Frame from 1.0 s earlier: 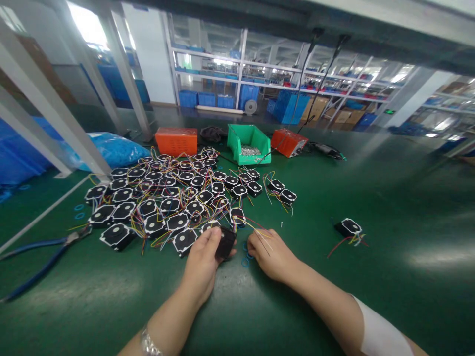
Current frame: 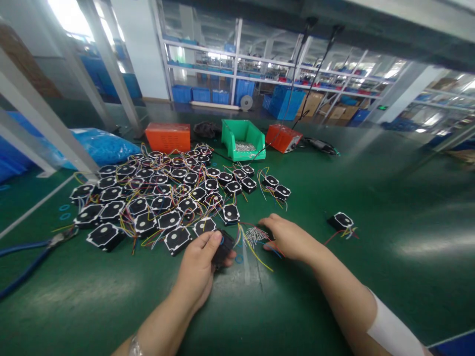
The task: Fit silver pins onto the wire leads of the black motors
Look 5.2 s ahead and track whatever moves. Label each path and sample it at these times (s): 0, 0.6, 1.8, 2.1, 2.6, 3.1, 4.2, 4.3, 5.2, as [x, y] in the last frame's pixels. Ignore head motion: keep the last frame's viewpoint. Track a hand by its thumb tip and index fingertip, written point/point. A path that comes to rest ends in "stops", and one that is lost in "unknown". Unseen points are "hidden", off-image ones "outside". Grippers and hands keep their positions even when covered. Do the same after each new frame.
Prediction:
black motor with coloured wires: [222, 249] [210, 237] [229, 242] [227, 240] [228, 241] [229, 242] [226, 240] [225, 238] [234, 246]
small blue ring: [222, 240] [207, 229] hidden hidden hidden hidden hidden hidden hidden
left hand: [224, 231]/[226, 239] [203, 225]/[220, 229] [238, 249]/[229, 235] [235, 246]/[226, 233] [235, 246]/[226, 234] [235, 248]/[226, 236] [235, 243]/[221, 234] [233, 243]/[220, 233] [241, 259]/[234, 234]
right hand: [268, 242]/[261, 226] [260, 229]/[256, 230] [243, 237]/[247, 236] [244, 242]/[245, 238] [246, 234]/[246, 231] [245, 235]/[241, 235] [248, 240]/[230, 231] [246, 236]/[235, 224] [250, 231]/[247, 227]

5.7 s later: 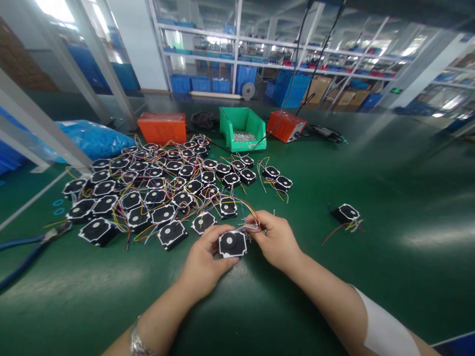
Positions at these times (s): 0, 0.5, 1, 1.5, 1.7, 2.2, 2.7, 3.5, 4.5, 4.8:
black motor with coloured wires: [232, 244] [232, 244] [202, 215] [216, 232] [228, 254] [231, 261] [227, 256] [225, 254] [230, 264] [232, 265]
left hand: [238, 258]/[236, 232] [239, 261]/[234, 230] [212, 224]/[199, 203] [217, 229]/[214, 211] [232, 248]/[225, 227] [235, 254]/[233, 238] [229, 248]/[218, 239] [227, 244]/[225, 229] [236, 255]/[228, 242] [239, 258]/[228, 245]
right hand: [247, 225]/[245, 224] [238, 223]/[242, 226] [221, 241]/[222, 230] [250, 209]/[249, 213] [266, 202]/[260, 202] [239, 231]/[236, 239] [242, 239]/[228, 237] [236, 237]/[221, 233] [234, 241]/[228, 242] [236, 243]/[237, 241]

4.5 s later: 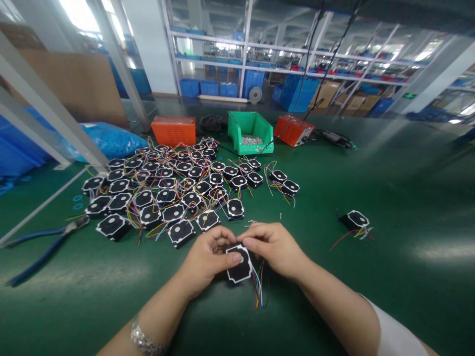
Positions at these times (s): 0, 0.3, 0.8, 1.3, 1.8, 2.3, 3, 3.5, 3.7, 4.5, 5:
black motor with coloured wires: [238, 264] [240, 266] [239, 261] [239, 265] [195, 222] [214, 246] [232, 271] [226, 266] [241, 239] [261, 194] [261, 194]
black motor with coloured wires: [355, 221] [355, 221] [355, 221] [355, 221] [355, 221] [355, 221] [355, 221] [355, 221] [355, 221] [361, 224] [290, 220]
left hand: [245, 256]/[236, 243] [247, 259]/[236, 246] [244, 253]/[236, 238] [246, 259]/[242, 243] [193, 208]/[193, 209] [221, 234]/[222, 217] [242, 262]/[238, 227] [237, 252]/[234, 223] [230, 232]/[228, 218] [235, 241]/[234, 227] [236, 236]/[245, 238]
right hand: [242, 242]/[236, 243] [245, 244]/[245, 243] [249, 246]/[234, 239] [242, 242]/[247, 241] [230, 247]/[230, 240] [233, 234]/[227, 232] [236, 238]/[230, 246] [226, 288]/[214, 244] [243, 253]/[236, 224] [338, 214]/[349, 199] [303, 238]/[289, 197]

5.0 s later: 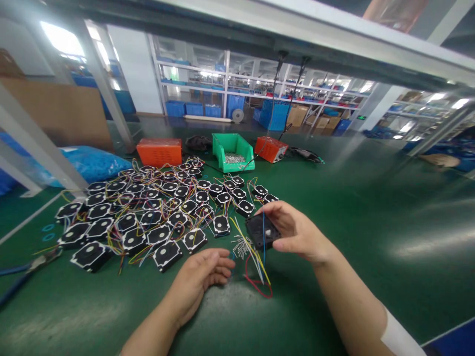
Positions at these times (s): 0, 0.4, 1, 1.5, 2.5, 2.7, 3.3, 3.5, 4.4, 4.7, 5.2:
black motor with coloured wires: [262, 230] [204, 255] [203, 251] [211, 253] [205, 258] [204, 255] [217, 247] [221, 250] [212, 245] [207, 242] [210, 244]
small blue ring: [232, 255] [231, 256] [230, 257] [222, 259] [211, 261] [206, 258] hidden hidden hidden hidden hidden
single silver pin: [264, 228] [264, 228] [264, 228] [264, 228] [264, 229] [264, 230] [249, 232] [238, 243] hidden hidden hidden
left hand: [221, 251]/[231, 253] [218, 249]/[222, 248] [219, 252]/[215, 249] [220, 246]/[220, 249] [214, 244]/[214, 249] [200, 238]/[203, 249] [225, 266]/[216, 237] [228, 267]/[220, 243] [214, 248]/[211, 234] [210, 243]/[202, 232] [213, 245]/[207, 238]
right hand: [276, 246]/[265, 211] [233, 261]/[225, 233] [230, 257]/[230, 253] [227, 254]/[228, 257] [264, 227]/[266, 230] [269, 230]/[266, 231] [250, 232]/[249, 230] [242, 244]/[241, 243] [247, 240]/[236, 233] [244, 248]/[235, 247] [234, 250]/[237, 254]

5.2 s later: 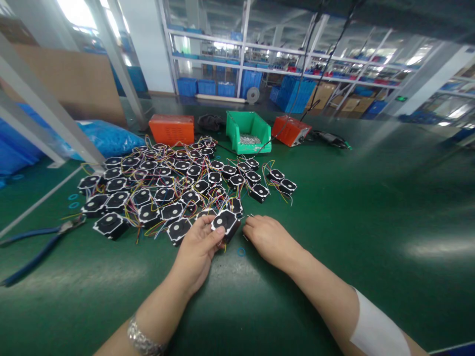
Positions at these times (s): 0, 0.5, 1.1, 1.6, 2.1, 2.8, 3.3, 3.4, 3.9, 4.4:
black motor with coloured wires: [225, 224] [232, 230] [237, 234] [240, 237] [225, 235] [235, 258] [230, 247] [231, 247] [244, 266] [241, 262]
left hand: [227, 226]/[220, 219] [226, 225]/[223, 217] [232, 232]/[230, 224] [234, 232]/[231, 224] [217, 224]/[217, 221] [241, 240]/[236, 241] [231, 226]/[231, 231] [230, 227]/[231, 229] [246, 255]/[241, 229] [244, 249]/[239, 229]
right hand: [246, 233]/[249, 237] [251, 226]/[248, 226] [254, 224]/[250, 224] [255, 223]/[247, 226] [257, 217]/[256, 214] [249, 234]/[246, 237] [249, 229]/[249, 224] [249, 227]/[252, 226] [250, 237]/[248, 239] [249, 239]/[237, 246]

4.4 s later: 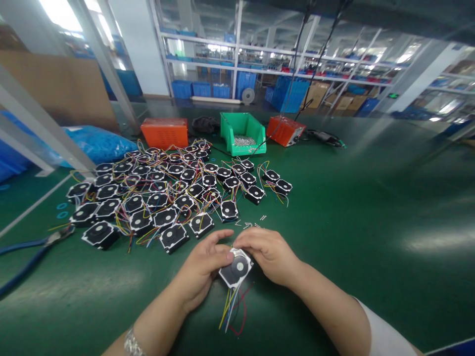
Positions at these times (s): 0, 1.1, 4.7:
black motor with coloured wires: [235, 268] [297, 219] [321, 194]
bunch of silver pins: [251, 224] [251, 224] [262, 121]
left hand: [238, 255]/[234, 233] [239, 246]/[231, 233] [253, 108]/[253, 118]
right hand: [243, 243]/[231, 251] [292, 228]/[282, 200] [302, 238]/[290, 238]

